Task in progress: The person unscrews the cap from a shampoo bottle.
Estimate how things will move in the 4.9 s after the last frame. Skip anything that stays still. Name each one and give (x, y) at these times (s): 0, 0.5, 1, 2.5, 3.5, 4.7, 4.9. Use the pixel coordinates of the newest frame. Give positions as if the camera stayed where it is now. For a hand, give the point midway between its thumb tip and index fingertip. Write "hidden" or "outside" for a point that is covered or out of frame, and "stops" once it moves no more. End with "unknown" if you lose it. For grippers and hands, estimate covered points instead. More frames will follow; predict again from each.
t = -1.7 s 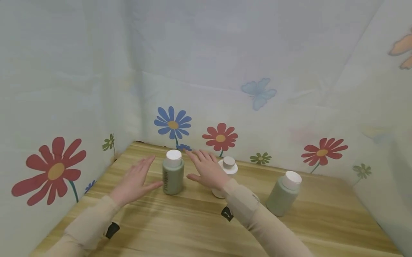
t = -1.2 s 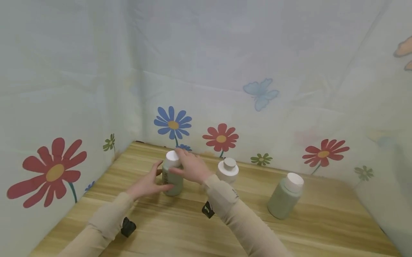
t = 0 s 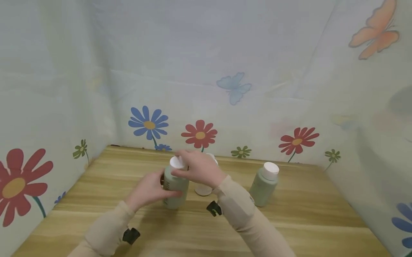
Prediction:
green shampoo bottle: (175, 187) (198, 203) (202, 205) (199, 202) stops
wide white bottle cap: (178, 164) (212, 185) (217, 188) (214, 190) (214, 190) (214, 192) (214, 196)
left hand: (176, 182) (198, 201) (202, 203) (199, 202) stops
right hand: (170, 165) (202, 182) (207, 186) (206, 189) (207, 188) (206, 190) (208, 194)

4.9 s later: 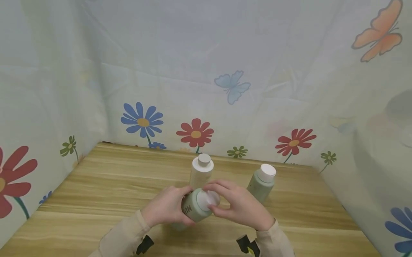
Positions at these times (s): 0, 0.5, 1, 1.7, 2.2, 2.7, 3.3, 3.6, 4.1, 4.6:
right hand: (203, 197) (202, 188) (202, 198) (202, 194) (203, 198) (202, 196) (201, 198) stops

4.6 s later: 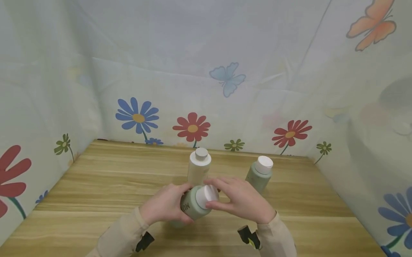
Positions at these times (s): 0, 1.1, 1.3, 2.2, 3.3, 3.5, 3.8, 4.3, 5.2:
green shampoo bottle: (191, 205) (189, 206) (189, 206) (188, 206) (188, 207) (188, 208) (187, 208) (187, 211) (171, 189)
wide white bottle cap: (209, 195) (208, 197) (207, 198) (205, 198) (205, 199) (205, 200) (204, 199) (206, 203) (207, 182)
left hand: (192, 204) (191, 205) (190, 205) (189, 204) (188, 205) (189, 205) (188, 205) (190, 208) (173, 185)
right hand: (200, 192) (201, 196) (202, 197) (200, 197) (201, 198) (201, 199) (195, 201) (198, 202) (198, 181)

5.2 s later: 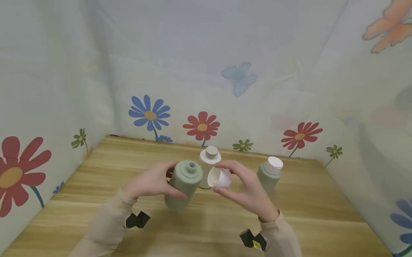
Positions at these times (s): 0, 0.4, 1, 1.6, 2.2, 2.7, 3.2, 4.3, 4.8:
green shampoo bottle: (183, 185) (144, 174) (130, 175) (128, 178) stops
wide white bottle cap: (220, 178) (179, 178) (158, 190) (158, 192) (158, 188) stops
white shampoo bottle: (208, 168) (208, 168) (208, 168) (208, 168) (208, 168) (208, 168) (207, 169) (212, 168) (207, 189)
small silver bottle cap: (212, 152) (212, 152) (212, 152) (212, 152) (212, 152) (212, 152) (212, 151) (220, 153) (223, 175)
left hand: (184, 181) (146, 168) (131, 166) (128, 169) (124, 161) (168, 147) (203, 158) (213, 162) (211, 186)
right hand: (210, 178) (172, 176) (153, 187) (152, 190) (159, 183) (203, 153) (206, 148) (212, 151) (215, 176)

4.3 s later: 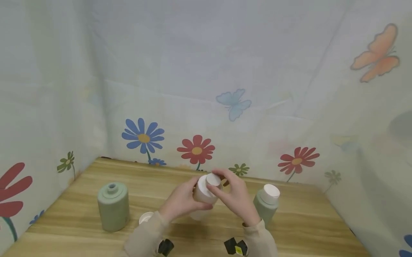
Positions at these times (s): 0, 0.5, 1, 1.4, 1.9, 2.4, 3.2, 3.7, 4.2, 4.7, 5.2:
white shampoo bottle: (205, 197) (199, 222) (195, 221) stops
small silver bottle cap: (213, 181) (215, 206) (211, 210) (211, 208) (210, 213) stops
left hand: (206, 190) (203, 218) (198, 218) (198, 217) (197, 219) stops
right hand: (206, 178) (207, 207) (203, 210) (202, 206) (202, 213) stops

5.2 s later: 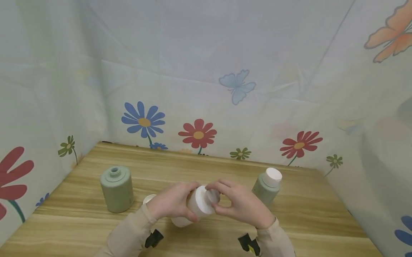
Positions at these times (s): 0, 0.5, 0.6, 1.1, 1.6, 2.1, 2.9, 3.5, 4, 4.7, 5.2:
white shampoo bottle: (196, 205) (195, 205) (195, 205) (195, 205) (196, 207) (196, 207) (196, 206) (199, 195) stops
small silver bottle cap: (213, 196) (212, 195) (212, 194) (212, 197) (213, 196) (213, 196) (221, 190) (231, 182) (225, 198) (228, 205) (228, 204)
left hand: (198, 203) (197, 203) (197, 203) (197, 204) (198, 204) (198, 205) (198, 204) (199, 189) (199, 186) (197, 185) (195, 184)
right hand: (205, 196) (202, 192) (202, 193) (203, 198) (202, 197) (200, 195) (215, 190) (224, 182) (219, 197) (221, 204) (221, 204)

